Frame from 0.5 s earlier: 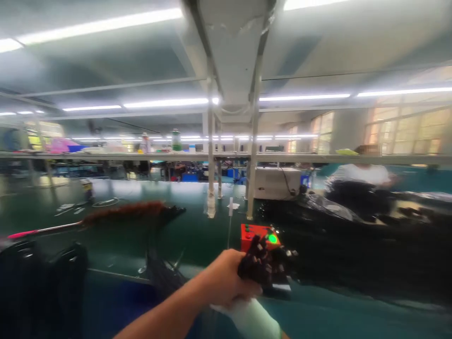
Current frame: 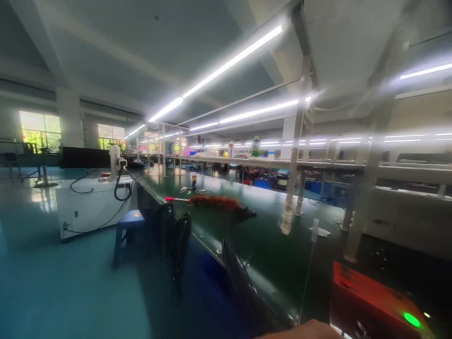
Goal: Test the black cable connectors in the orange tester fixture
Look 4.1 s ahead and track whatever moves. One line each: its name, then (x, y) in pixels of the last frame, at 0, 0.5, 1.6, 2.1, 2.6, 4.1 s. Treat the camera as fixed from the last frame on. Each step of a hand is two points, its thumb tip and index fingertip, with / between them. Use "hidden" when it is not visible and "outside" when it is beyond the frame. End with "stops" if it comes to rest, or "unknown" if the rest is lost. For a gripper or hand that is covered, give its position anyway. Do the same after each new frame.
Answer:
bundle of black cables: outside outside (325, 326) (322, 319) (318, 312) hidden

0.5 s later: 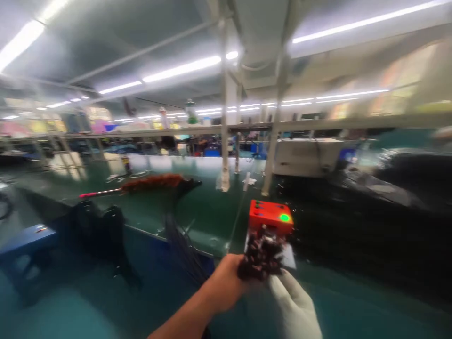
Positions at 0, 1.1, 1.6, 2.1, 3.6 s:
bundle of black cables: (260, 259) (230, 260) (229, 256) (227, 252) hidden
left hand: (272, 291)/(271, 285) (253, 266)/(249, 281) unknown
right hand: (270, 277)/(265, 271) (271, 264)/(264, 271) (270, 258)/(262, 264) stops

